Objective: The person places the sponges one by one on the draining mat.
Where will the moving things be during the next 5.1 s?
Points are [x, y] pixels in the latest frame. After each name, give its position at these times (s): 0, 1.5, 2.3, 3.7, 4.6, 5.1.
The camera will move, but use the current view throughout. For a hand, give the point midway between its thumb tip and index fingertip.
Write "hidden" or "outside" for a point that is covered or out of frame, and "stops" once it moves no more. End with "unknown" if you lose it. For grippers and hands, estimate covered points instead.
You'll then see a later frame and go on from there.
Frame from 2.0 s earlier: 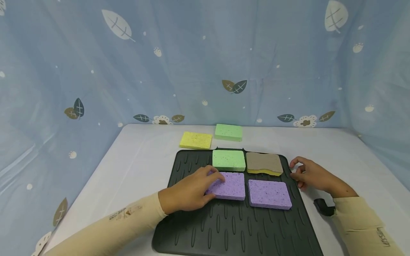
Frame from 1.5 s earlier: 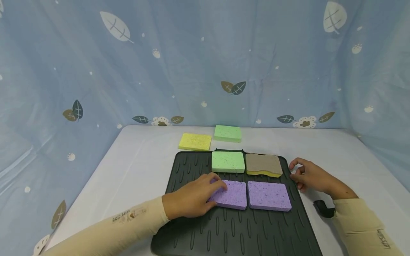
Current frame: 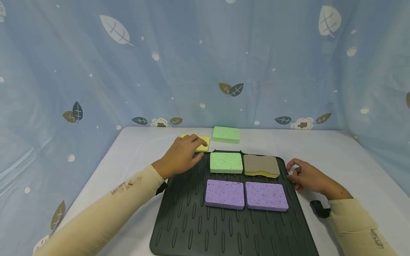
yellow sponge: [198, 142] [198, 143] [198, 143] [192, 145] [194, 161] [194, 162]
left hand: [203, 151] [194, 144] [195, 146] [190, 150] [192, 165] [191, 166]

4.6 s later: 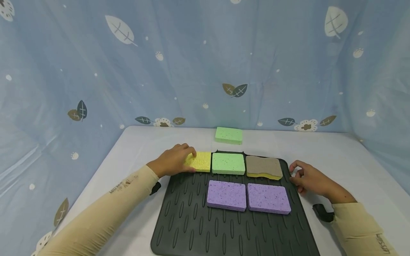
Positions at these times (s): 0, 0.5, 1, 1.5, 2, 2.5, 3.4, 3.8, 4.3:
light green sponge: [229, 135] [229, 135] [229, 135] [229, 135] [229, 135] [230, 135] [229, 135] [224, 135] [213, 136]
left hand: [194, 165] [193, 167] [199, 156] [215, 140] [218, 138] [217, 138] [220, 138] [216, 140] [202, 143]

